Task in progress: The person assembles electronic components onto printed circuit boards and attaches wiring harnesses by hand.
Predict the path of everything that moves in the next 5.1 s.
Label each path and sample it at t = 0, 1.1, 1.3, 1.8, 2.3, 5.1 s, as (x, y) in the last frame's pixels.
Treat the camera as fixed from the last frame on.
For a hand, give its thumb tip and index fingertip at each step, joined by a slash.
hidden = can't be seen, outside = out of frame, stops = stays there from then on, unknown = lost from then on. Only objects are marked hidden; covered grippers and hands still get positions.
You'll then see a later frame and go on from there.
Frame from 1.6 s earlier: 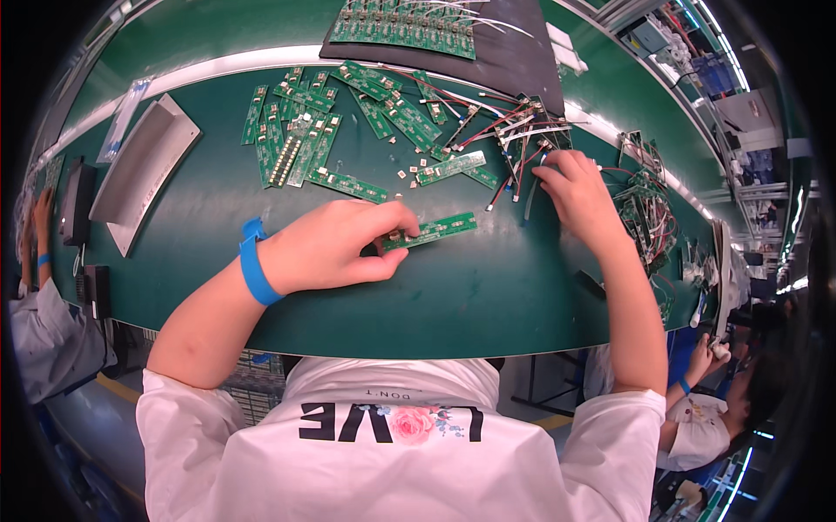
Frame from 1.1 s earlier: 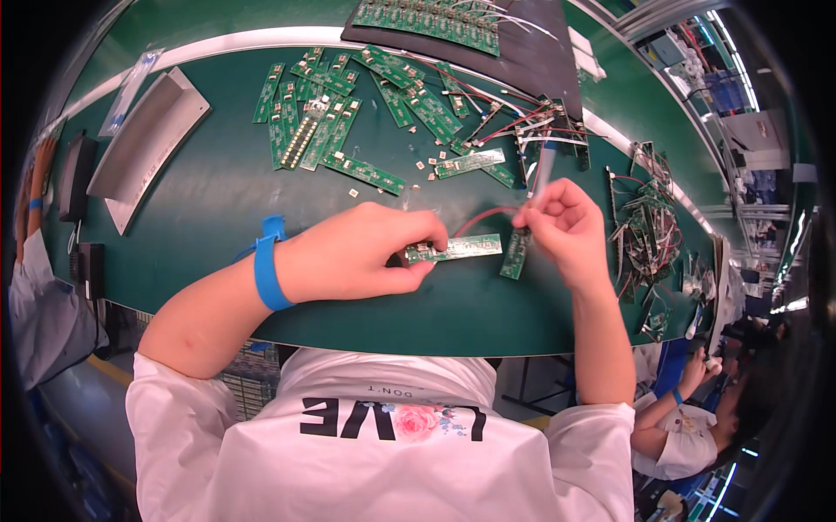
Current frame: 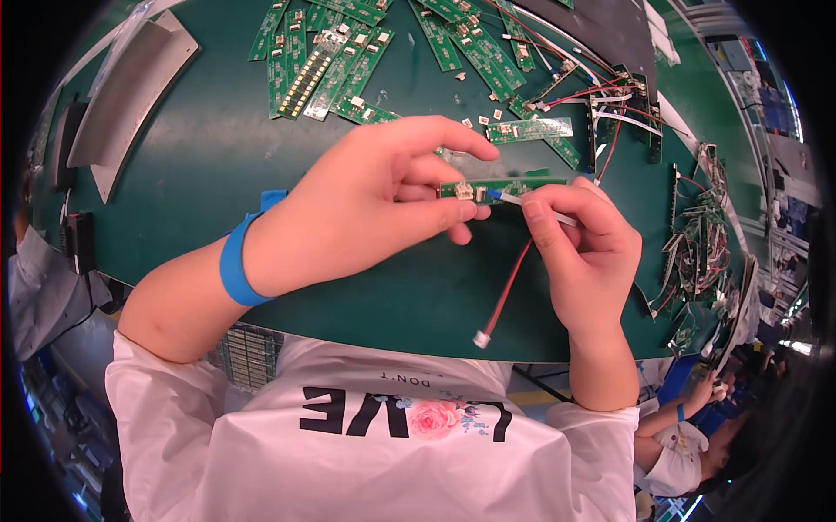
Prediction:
small circuit board with ribbon cable and red wire: (575, 219) (534, 167) stops

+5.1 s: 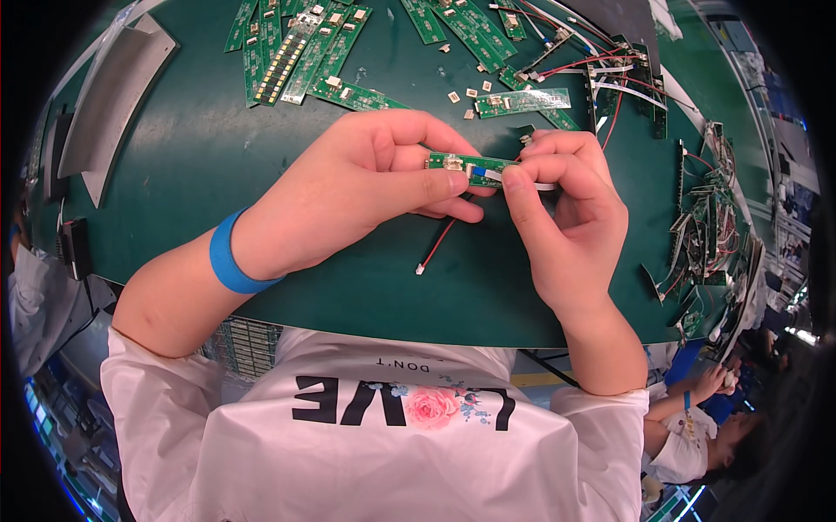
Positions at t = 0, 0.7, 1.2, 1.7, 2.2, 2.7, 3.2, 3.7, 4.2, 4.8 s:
long green circuit board: hidden (488, 173) (487, 172) (486, 171) (477, 171) (478, 125) (421, 93) (389, 60) (431, 128) (463, 163)
small circuit board with ribbon cable and red wire: (528, 138) (527, 139) (526, 138) (524, 140) (525, 169) (524, 254) (497, 239) (501, 217) (482, 209) (486, 246)
right hand: (504, 179)/(514, 175) (504, 181)/(514, 177) (501, 182)/(511, 177) (500, 182)/(502, 171) (541, 175)/(520, 147) (519, 200)/(521, 174) (546, 182)/(535, 186) (602, 160)/(589, 146) (612, 159)/(560, 125) (499, 194)/(499, 175)

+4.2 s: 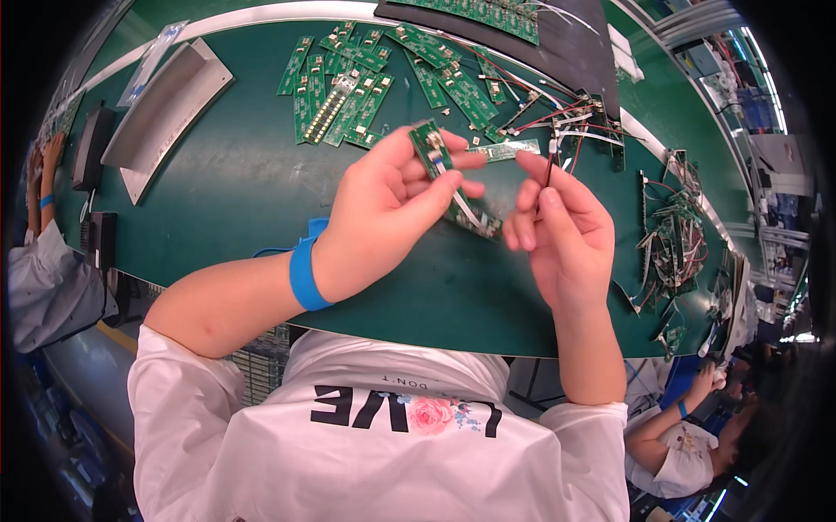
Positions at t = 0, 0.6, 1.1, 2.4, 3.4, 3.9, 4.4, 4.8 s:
long green circuit board: (441, 167) (461, 196) (467, 200) hidden hidden hidden hidden hidden
small circuit board with ribbon cable and red wire: (475, 222) (479, 253) (482, 264) (679, 230) hidden hidden hidden hidden
long green circuit board: (372, 142) (372, 142) (372, 142) (382, 139) (530, 215) (525, 218) (511, 193) (474, 227)
left hand: (450, 174)/(457, 138) (455, 217)/(472, 182) (444, 212)/(473, 174) (387, 159)/(404, 126) (450, 225)/(477, 187) (451, 225)/(471, 195) (458, 206)/(491, 177) (427, 241)/(441, 224)
right hand: (562, 181)/(526, 163) (487, 213)/(487, 199) (483, 216)/(492, 203) (698, 210)/(692, 214) (539, 218)/(516, 193) (530, 207)/(510, 193) (523, 171)/(501, 173) (607, 162)/(599, 139)

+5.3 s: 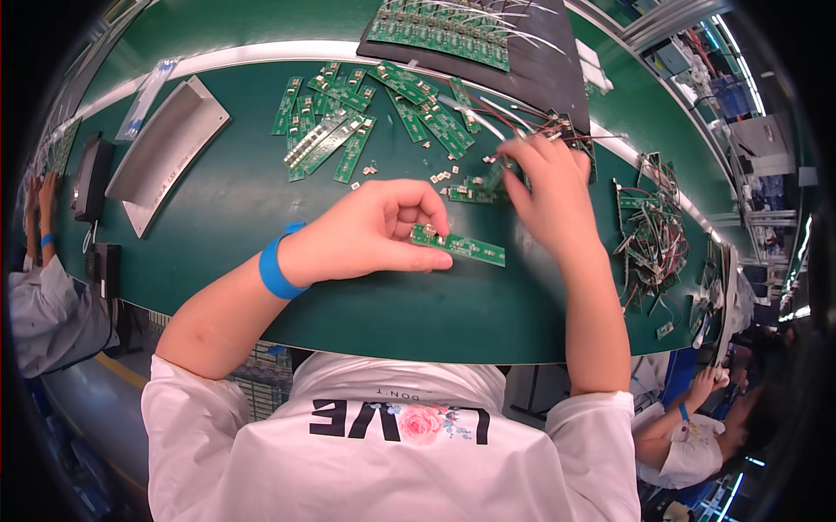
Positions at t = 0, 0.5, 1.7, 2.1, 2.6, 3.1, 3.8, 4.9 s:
long green circuit board: (458, 245) (421, 140) (431, 213) (439, 219) (454, 244) (456, 244) (457, 239) (459, 236)
small circuit board with ribbon cable and red wire: (499, 174) hidden (517, 272) (516, 269) (475, 225) (474, 220) (486, 214) (500, 227)
long green circuit board: (475, 194) (473, 213) (487, 281) stops
left hand: (438, 266)/(441, 235) (400, 159)/(399, 144) (422, 231)/(419, 215) (427, 235)/(427, 218) (442, 262)/(454, 234) (441, 263)/(457, 233) (443, 252)/(460, 226) (437, 247)/(456, 223)
right hand: (511, 178)/(507, 155) (495, 246)/(490, 224) (510, 199)/(483, 210) (520, 203)/(500, 233) (469, 240)/(482, 243) (466, 238)/(478, 242) (460, 236)/(474, 237) (458, 240)/(480, 231)

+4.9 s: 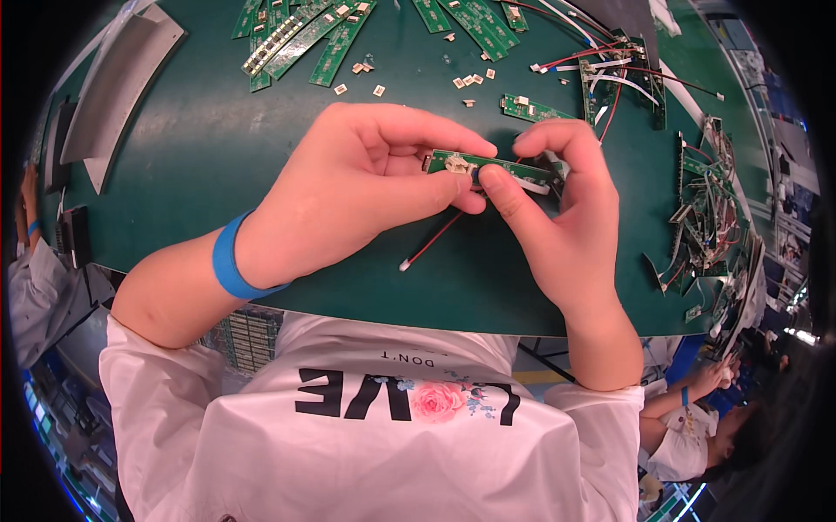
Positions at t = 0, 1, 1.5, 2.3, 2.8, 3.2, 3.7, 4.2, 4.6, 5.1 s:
long green circuit board: (489, 170) (454, 133) (416, 59) (382, 51) (454, 128) (476, 151) (492, 168) (497, 185) (729, 194) hidden
small circuit board with ribbon cable and red wire: (551, 166) (551, 189) (551, 202) (457, 217) (499, 174) (483, 213) (485, 218) (620, 223) (674, 228) hidden
long green circuit board: (527, 252) (527, 252) (527, 252) (527, 252) (527, 252) (527, 252) (527, 252) (527, 252) (527, 252) (497, 93)
left hand: (452, 185)/(485, 150) (449, 153)/(479, 120) (413, 66)/(437, 31) (386, 60)/(412, 33) (458, 152)/(485, 86) (451, 176)/(492, 136) (431, 181)/(505, 118) (451, 198)/(528, 132) (491, 317)/(573, 272) (446, 153)/(506, 129)
right hand: (485, 175)/(519, 165) (500, 188)/(494, 162) (585, 91)/(583, 155) (578, 141)/(533, 149) (547, 179)/(530, 150) (500, 183)/(502, 154) (501, 199)/(511, 171) (510, 203)/(512, 184) (760, 196)/(748, 183) (727, 218)/(747, 214)

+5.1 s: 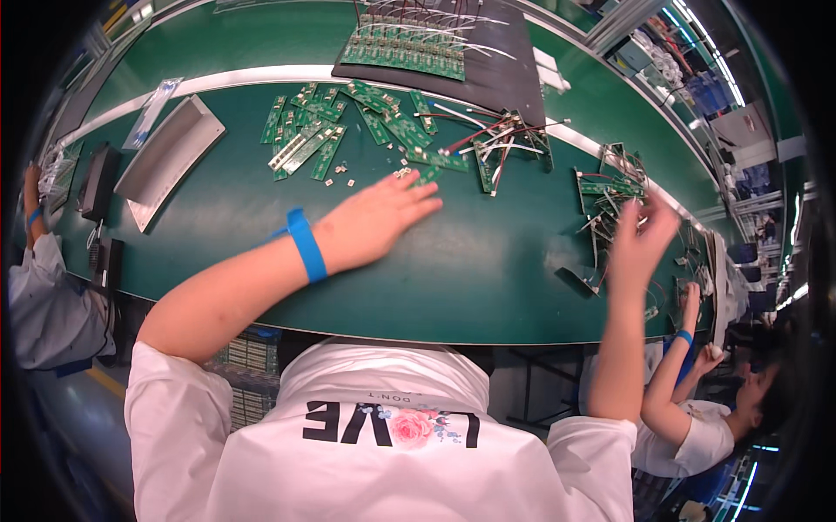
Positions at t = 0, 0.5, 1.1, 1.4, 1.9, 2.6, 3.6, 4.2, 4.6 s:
long green circuit board: (426, 177) (411, 164) (428, 179) (439, 189) (440, 207) (428, 224) (401, 210) (409, 180) (413, 195)
small circuit board with ribbon cable and red wire: hidden hidden (472, 160) (472, 160) (472, 160) (470, 159) (457, 238) (440, 220) (435, 214)
left hand: (400, 222)/(435, 200) (402, 202)/(417, 182) (405, 196)/(412, 187) (403, 208)/(410, 169) (400, 232)/(418, 217) (392, 243)/(410, 229) (372, 226)/(389, 211) (378, 205)/(396, 183) (393, 208)/(408, 184)
right hand: (619, 208)/(639, 197) (478, 191)/(503, 163) (421, 185)/(408, 190) (459, 186)/(444, 186) (447, 212)/(446, 195) (504, 133)/(486, 141) (454, 185)/(441, 176) (454, 201)/(454, 191) (441, 217)/(447, 188)

